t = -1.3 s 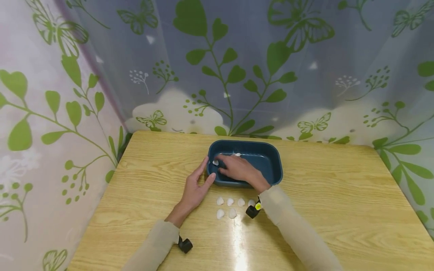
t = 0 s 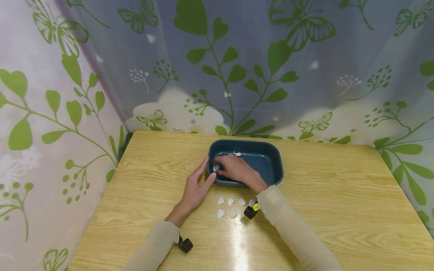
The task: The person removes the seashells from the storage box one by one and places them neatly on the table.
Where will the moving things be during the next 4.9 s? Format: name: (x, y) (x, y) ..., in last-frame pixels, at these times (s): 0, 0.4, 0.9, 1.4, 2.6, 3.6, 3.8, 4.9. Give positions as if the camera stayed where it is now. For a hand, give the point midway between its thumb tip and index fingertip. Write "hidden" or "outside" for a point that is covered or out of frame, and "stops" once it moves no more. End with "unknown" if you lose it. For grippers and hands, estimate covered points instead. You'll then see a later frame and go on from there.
white seashell: (216, 168) (217, 167) (219, 166) (222, 166) (226, 171) (237, 183) (240, 192) (243, 213)
right hand: (214, 167) (216, 167) (218, 164) (220, 166) (226, 169) (237, 182) (240, 191) (242, 207)

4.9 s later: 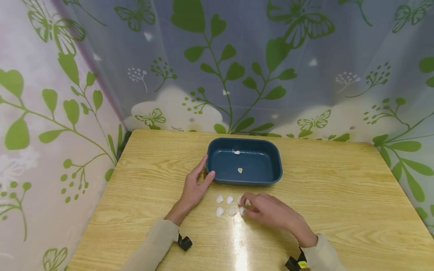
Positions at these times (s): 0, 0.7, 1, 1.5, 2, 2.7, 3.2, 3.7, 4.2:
white seashell with brown center: (237, 152) (237, 152) (237, 152) (237, 153) (242, 158) (245, 164) hidden hidden hidden
right hand: (241, 205) (245, 168) (241, 160) (236, 155) (240, 160) (247, 167) (240, 167) (237, 170) (237, 170)

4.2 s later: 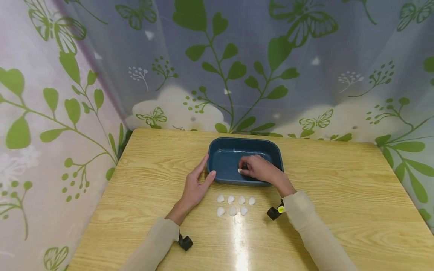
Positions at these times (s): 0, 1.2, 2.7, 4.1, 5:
small beige seashell: (239, 170) (239, 171) (240, 170) (251, 170) (261, 202)
right hand: (238, 169) (237, 169) (238, 169) (250, 170) (261, 198)

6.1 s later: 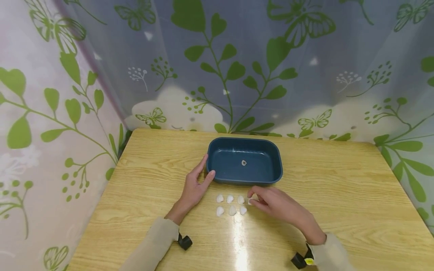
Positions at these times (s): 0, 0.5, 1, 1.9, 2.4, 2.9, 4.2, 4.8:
white seashell with brown center: (243, 163) (243, 163) (243, 163) (243, 164) (243, 164) (243, 164) (245, 166) (251, 167)
right hand: (248, 197) (246, 169) (244, 163) (242, 163) (242, 164) (242, 163) (244, 165) (250, 166)

